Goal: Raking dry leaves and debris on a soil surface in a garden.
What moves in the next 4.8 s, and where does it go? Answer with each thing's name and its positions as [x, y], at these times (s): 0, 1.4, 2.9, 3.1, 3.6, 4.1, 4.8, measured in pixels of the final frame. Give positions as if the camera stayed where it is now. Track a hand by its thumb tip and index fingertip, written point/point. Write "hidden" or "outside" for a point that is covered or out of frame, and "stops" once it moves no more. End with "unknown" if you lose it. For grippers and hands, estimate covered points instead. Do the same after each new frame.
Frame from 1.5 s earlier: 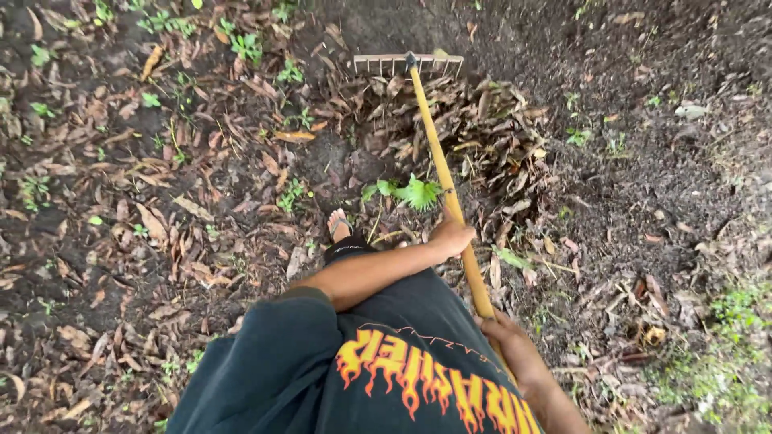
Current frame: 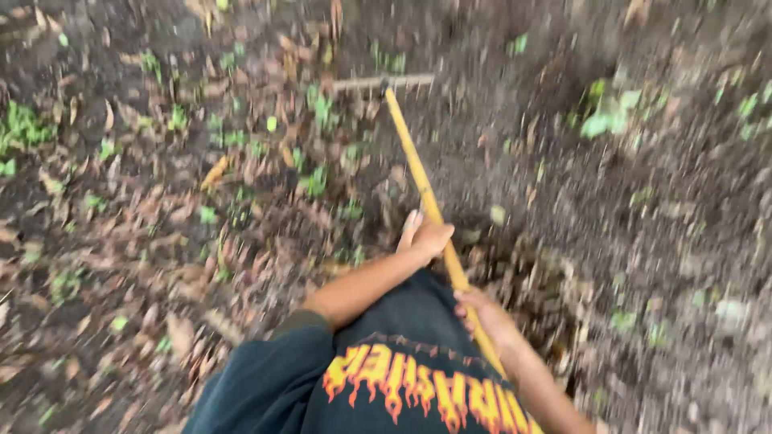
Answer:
rake with yellow wooden handle: [431, 207] outside outside outside outside outside outside
left hand: [453, 227]/[444, 225] outside outside outside outside outside outside
right hand: [458, 300]/[458, 302] outside outside outside outside outside outside

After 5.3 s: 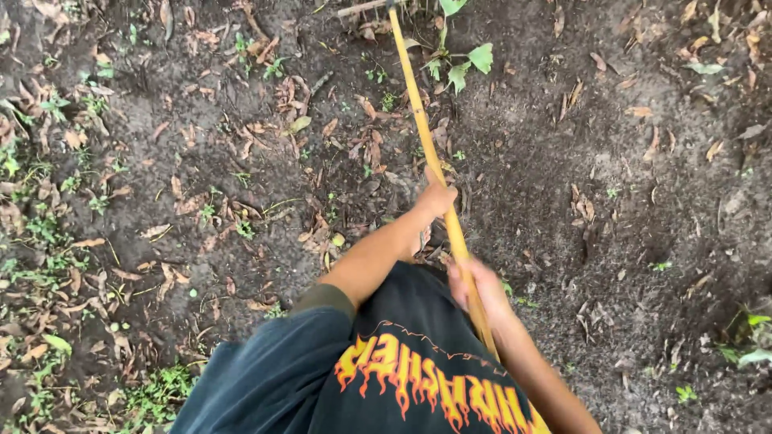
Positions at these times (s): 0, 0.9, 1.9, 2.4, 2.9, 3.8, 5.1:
rake with yellow wooden handle: [433, 163] [394, 260] [485, 414] [457, 308] [451, 260] [492, 422] [420, 396]
left hand: [454, 188]/[426, 174] [419, 281]/[402, 265] [499, 413]/[486, 397] [469, 315]/[455, 294] [467, 269]/[452, 261] [503, 421]/[489, 404] [448, 389]/[436, 378]
right hand: [461, 255]/[450, 253] [415, 378]/[409, 369] outside [473, 428]/[465, 416] [471, 343]/[467, 338] outside outside

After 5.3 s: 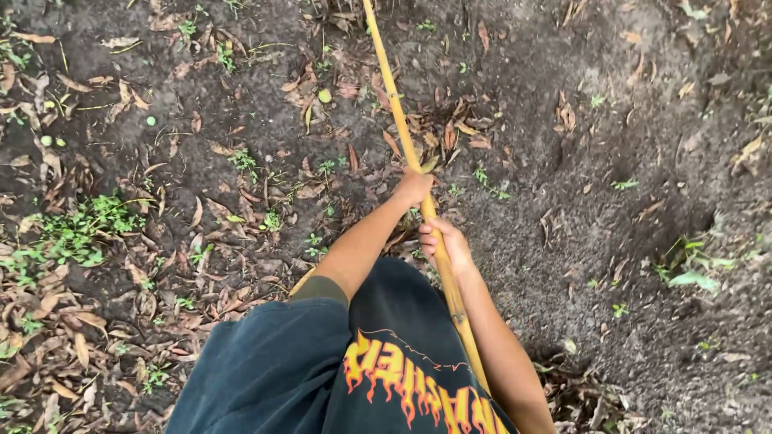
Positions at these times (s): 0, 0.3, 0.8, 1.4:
rake with yellow wooden handle: [409, 151] [427, 185] [496, 296] [521, 330]
left hand: [432, 177]/[416, 175] [444, 214]/[439, 214] [504, 313]/[496, 307] [523, 333]/[517, 330]
right hand: [431, 220]/[425, 217] [459, 272]/[454, 267] [540, 421]/[529, 418] outside

